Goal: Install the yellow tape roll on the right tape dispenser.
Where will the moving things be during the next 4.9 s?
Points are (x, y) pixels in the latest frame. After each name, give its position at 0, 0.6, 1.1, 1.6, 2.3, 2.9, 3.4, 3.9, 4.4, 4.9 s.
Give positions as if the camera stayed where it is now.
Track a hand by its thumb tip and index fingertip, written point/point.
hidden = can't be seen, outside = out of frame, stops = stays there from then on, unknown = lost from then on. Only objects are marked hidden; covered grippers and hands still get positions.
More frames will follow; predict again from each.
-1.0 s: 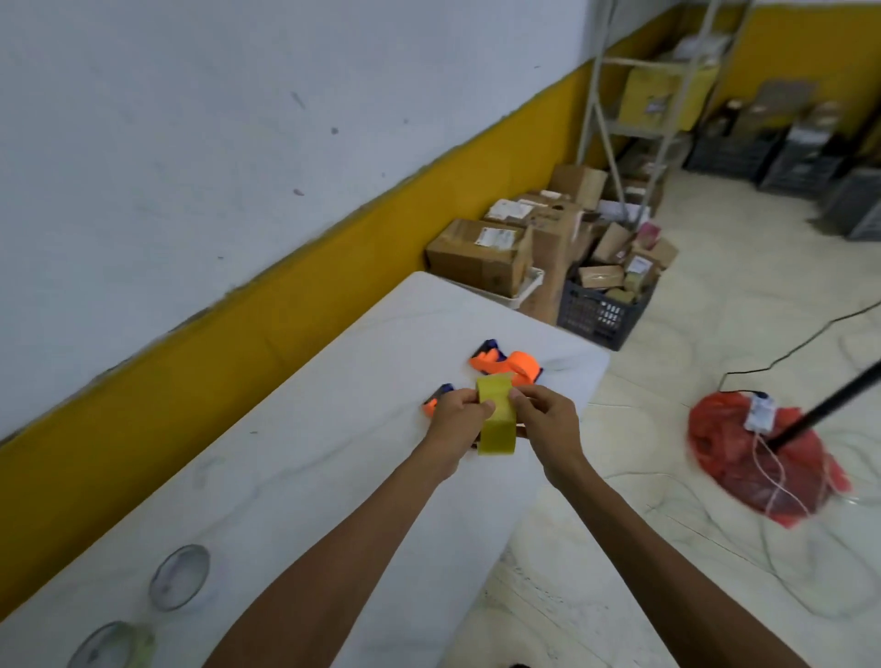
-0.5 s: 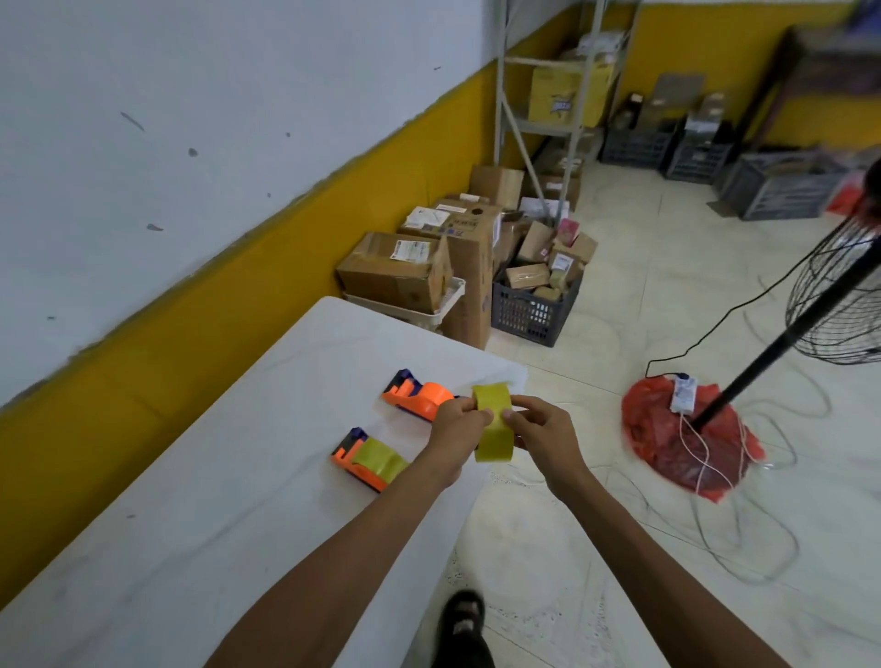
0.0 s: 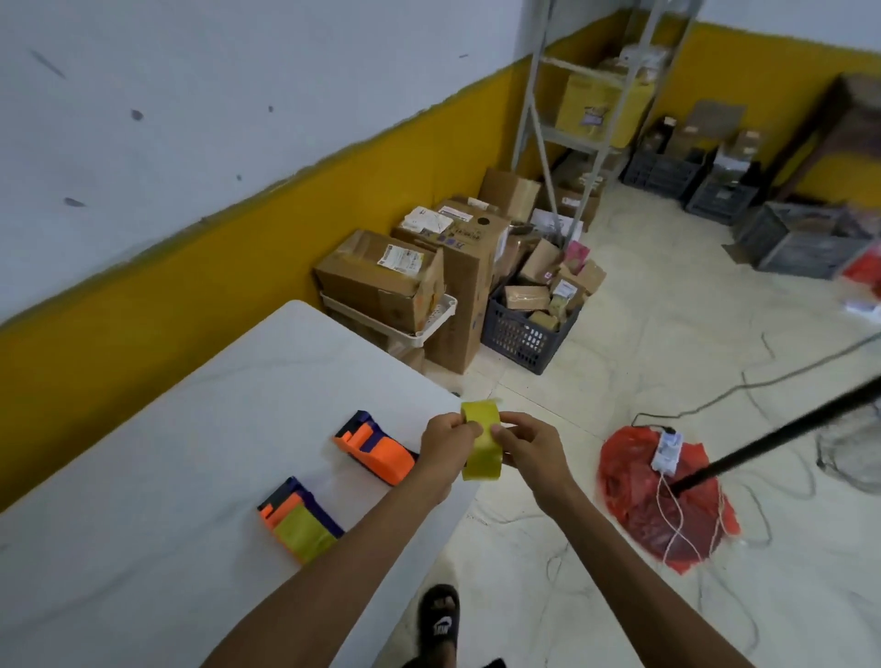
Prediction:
yellow tape roll: (480, 439) (431, 407) (417, 410) (407, 423) (402, 429) (398, 435) (393, 445) stops
left hand: (477, 425)/(483, 426) (423, 397)/(429, 400) (409, 404)/(412, 408) (389, 464)/(396, 466) (371, 451)/(375, 450) (367, 457)/(374, 456) (374, 446)/(391, 452) (374, 443)/(387, 463) (363, 435)/(382, 465) (353, 426)/(378, 458)
right hand: (493, 426)/(492, 415) (437, 393)/(432, 389) (414, 398)/(410, 396) (403, 408)/(401, 404) (398, 411)/(396, 409) (394, 417)/(391, 415) (388, 429)/(384, 425) (365, 419)/(360, 423) (358, 427)/(360, 434) (362, 426)/(370, 429)

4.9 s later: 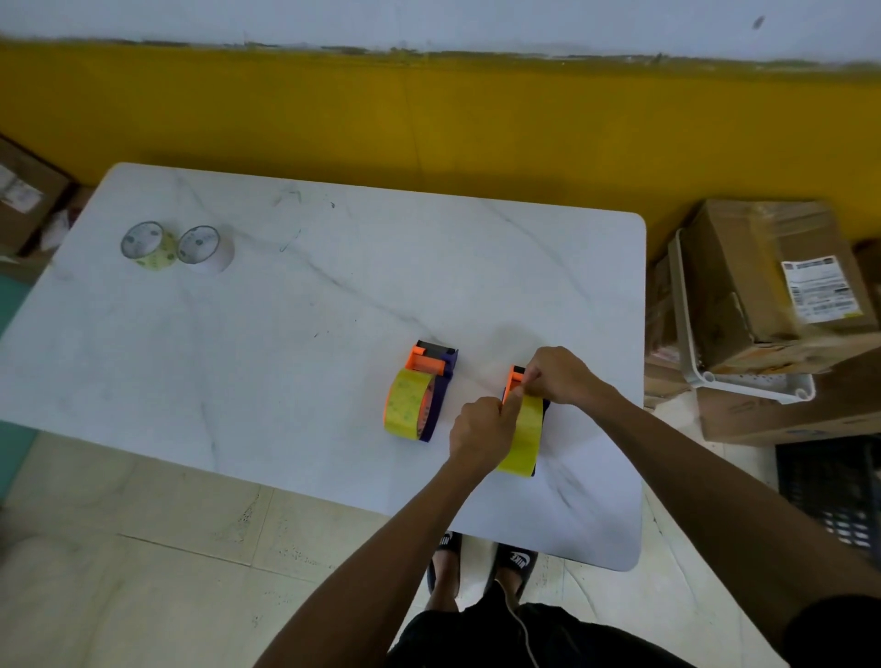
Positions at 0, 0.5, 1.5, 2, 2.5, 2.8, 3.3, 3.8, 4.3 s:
yellow tape roll: (524, 435) (523, 433) (496, 464) (493, 458) (498, 429) (515, 390) (517, 423) stops
orange and blue tape dispenser: (522, 410) (522, 405) (504, 436) (509, 428) (516, 393) (532, 358) (518, 400) stops
left hand: (518, 384)/(501, 430) (545, 412)/(502, 434) (531, 468)/(475, 469) (502, 491)/(481, 472) (520, 455)/(489, 438) (541, 413)/(504, 409) (543, 381)/(503, 378) (544, 384)/(508, 385) (541, 396)/(504, 389)
right hand: (532, 388)/(536, 396) (527, 380)/(537, 388) (553, 335)/(561, 341) (546, 373)/(555, 380) (512, 385)/(500, 382) (536, 361)/(514, 361) (522, 403)/(496, 403) (535, 436)/(515, 434) (555, 446)/(528, 461)

